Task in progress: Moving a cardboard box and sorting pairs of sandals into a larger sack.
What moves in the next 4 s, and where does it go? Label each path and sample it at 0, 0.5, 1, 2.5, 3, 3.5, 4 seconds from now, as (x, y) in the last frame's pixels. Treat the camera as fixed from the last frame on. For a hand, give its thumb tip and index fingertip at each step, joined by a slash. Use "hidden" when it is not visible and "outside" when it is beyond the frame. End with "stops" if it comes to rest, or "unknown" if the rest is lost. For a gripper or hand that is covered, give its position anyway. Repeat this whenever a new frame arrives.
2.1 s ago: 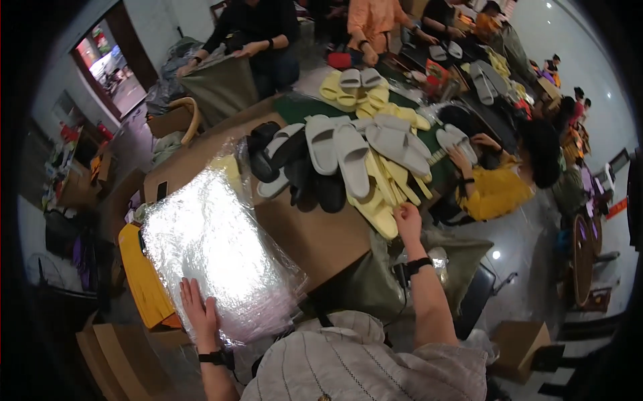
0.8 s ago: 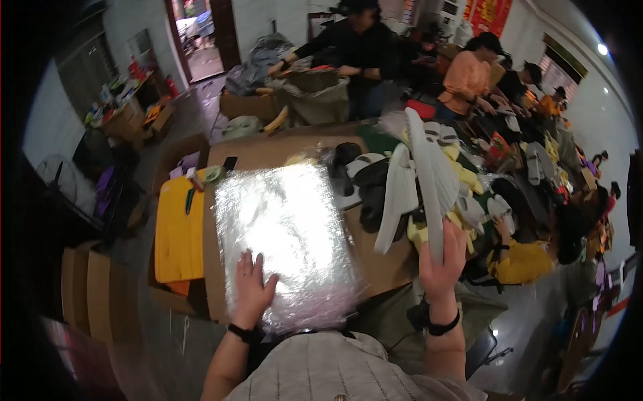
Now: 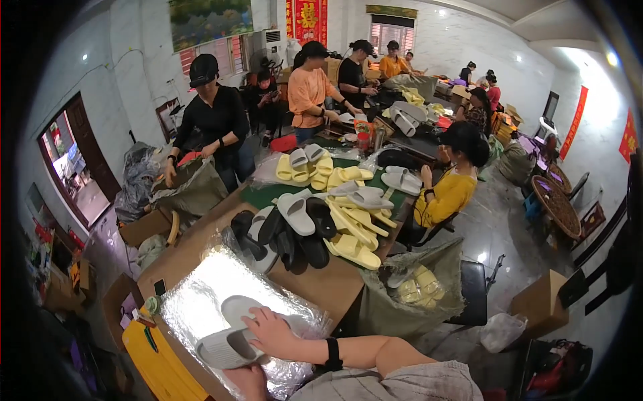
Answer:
pair of grey sandals: (246, 334) (239, 338) (249, 336) (320, 303) (312, 329) (316, 333) (307, 343)
clear plastic bag: (241, 316) (241, 316) (241, 316) (241, 316) (236, 329) (261, 326) (257, 323)
left hand: (252, 360)/(233, 347) (240, 351)/(229, 343) (259, 356)/(239, 344) (263, 356)/(252, 345) (255, 354)/(252, 347) (238, 331)/(239, 326) (240, 335)/(237, 326)
right hand: (251, 342)/(243, 323) (255, 356)/(257, 337) (244, 342)/(254, 332) (331, 309)/(329, 300) (322, 334)/(324, 325) (313, 336)/(331, 333) (312, 353)/(324, 344)

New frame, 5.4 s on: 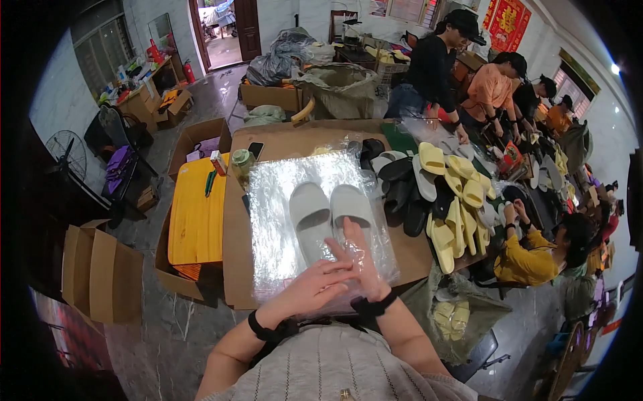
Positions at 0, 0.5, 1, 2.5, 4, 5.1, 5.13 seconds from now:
pair of yellow sandals: (447, 236) (447, 236) (447, 236) (444, 234) (345, 210) (351, 233) (357, 235)
clear plastic bag: (340, 236) (330, 239) (334, 235) (452, 311) stops
left hand: (343, 288)/(354, 274) (306, 245)/(300, 224) (299, 246)/(292, 224) (293, 251)/(288, 229) (309, 249)/(303, 234) (303, 256)/(301, 242) (303, 257)/(302, 244)
right hand: (335, 248)/(346, 229) (358, 252)/(363, 254) (328, 229)/(335, 227) (448, 236)/(458, 227) (397, 225)/(386, 208) (349, 231)/(361, 237) (354, 233)/(365, 239)

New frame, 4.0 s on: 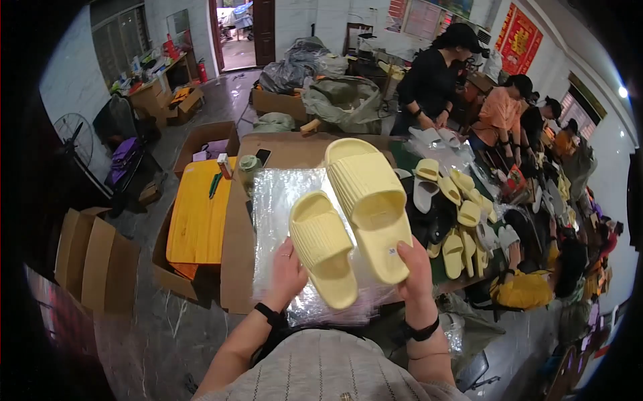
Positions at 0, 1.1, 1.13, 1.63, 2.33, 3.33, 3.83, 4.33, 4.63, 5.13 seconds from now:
pair of yellow sandals: (349, 226) (353, 248) (358, 250) (410, 285) (377, 297) (369, 303) (345, 266) (340, 249) stops
clear plastic bag: (301, 241) (301, 241) (301, 241) (316, 243) (323, 256) (320, 253) (348, 266) (344, 264) (336, 258) (332, 249)
left hand: (310, 260)/(305, 244) (304, 266)/(303, 252) (304, 267)/(304, 255) (315, 292)/(314, 261) (324, 262)/(327, 250) (319, 259)/(321, 255) (344, 298)/(351, 291) (310, 264)/(306, 245) (304, 259)/(297, 237) (296, 255)/(290, 234)
right hand: (399, 244)/(390, 226) (350, 246)/(361, 252) (355, 248)/(366, 255) (417, 286)/(416, 287) (382, 306)/(386, 297) (366, 308)/(375, 307) (344, 273)/(354, 275) (355, 325)/(350, 311) (347, 257)/(358, 255) (341, 242)/(348, 246)

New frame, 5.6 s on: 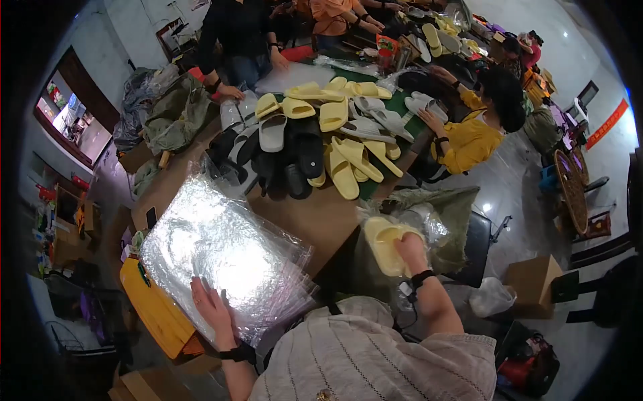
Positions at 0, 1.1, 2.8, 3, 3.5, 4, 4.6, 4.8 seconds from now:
pair of yellow sandals: (392, 246) (423, 217) stops
pair of yellow sandals: hidden (345, 164) (304, 204) (305, 207) (307, 198) (263, 162) (213, 252) (221, 267)
clear plastic bag: (392, 244) (425, 222) stops
left hand: (212, 291)/(198, 278) (213, 296)/(202, 283) (224, 285)/(209, 278) (225, 287)/(210, 279) (225, 286)/(210, 279) (227, 283)/(211, 277) (215, 288)/(215, 276) (219, 283)/(213, 274)
right hand: (396, 240)/(402, 243) (357, 177)/(366, 146) (309, 237)/(308, 226) (310, 238)/(308, 225) (310, 182)/(311, 177) (274, 177)/(278, 158) (200, 225)/(203, 214) (212, 244)/(219, 242)

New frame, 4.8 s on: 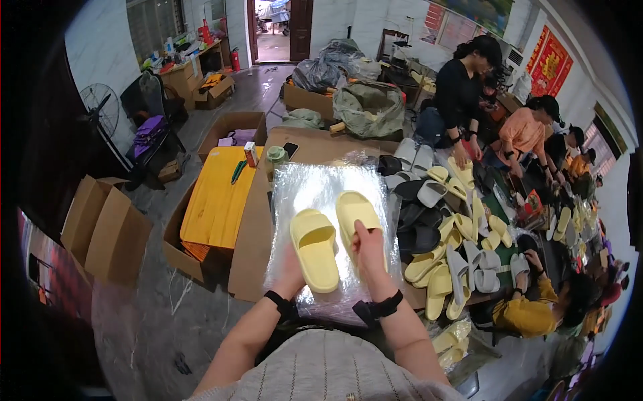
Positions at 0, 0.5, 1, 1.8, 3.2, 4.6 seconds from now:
pair of yellow sandals: (337, 241) (337, 242) (392, 269) (404, 290) (354, 243) (382, 268)
clear plastic bag: (330, 236) (330, 236) (330, 236) (330, 241) (360, 254) (374, 271)
left hand: (324, 248)/(324, 238) (324, 255)/(321, 239) (322, 271)/(317, 241) (334, 279)/(337, 253) (350, 301)/(370, 284) (317, 261)/(317, 236)
right hand: (354, 222)/(356, 225) (335, 238)/(347, 241) (394, 271)/(400, 275) (412, 298)/(415, 291) (353, 255)/(364, 250) (392, 271)/(397, 270)

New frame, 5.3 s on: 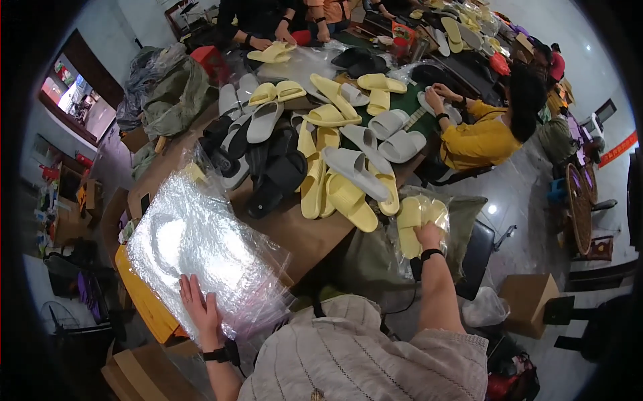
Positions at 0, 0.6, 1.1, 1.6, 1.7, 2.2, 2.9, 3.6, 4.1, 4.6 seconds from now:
pair of grey sandals: (362, 162) (362, 162) (365, 162) (358, 163) (358, 162) (346, 163) (183, 240) (196, 273) (202, 267) (245, 252)
left hand: (210, 294)/(194, 276) (212, 295)/(194, 278) (220, 291)/(200, 275) (220, 290)/(200, 275) (219, 293)/(199, 278) (219, 290)/(199, 276) (223, 286)/(204, 273) (219, 287)/(209, 277) (222, 287)/(210, 272) (224, 290)/(203, 268)
right hand: (413, 229)/(426, 226) (391, 192)/(402, 184) (386, 170)/(400, 170) (388, 169)/(380, 173) (385, 168)/(377, 173) (390, 174)/(383, 176) (250, 225)/(251, 236) (240, 279)/(260, 263) (200, 262)/(214, 249) (253, 240)/(271, 240)

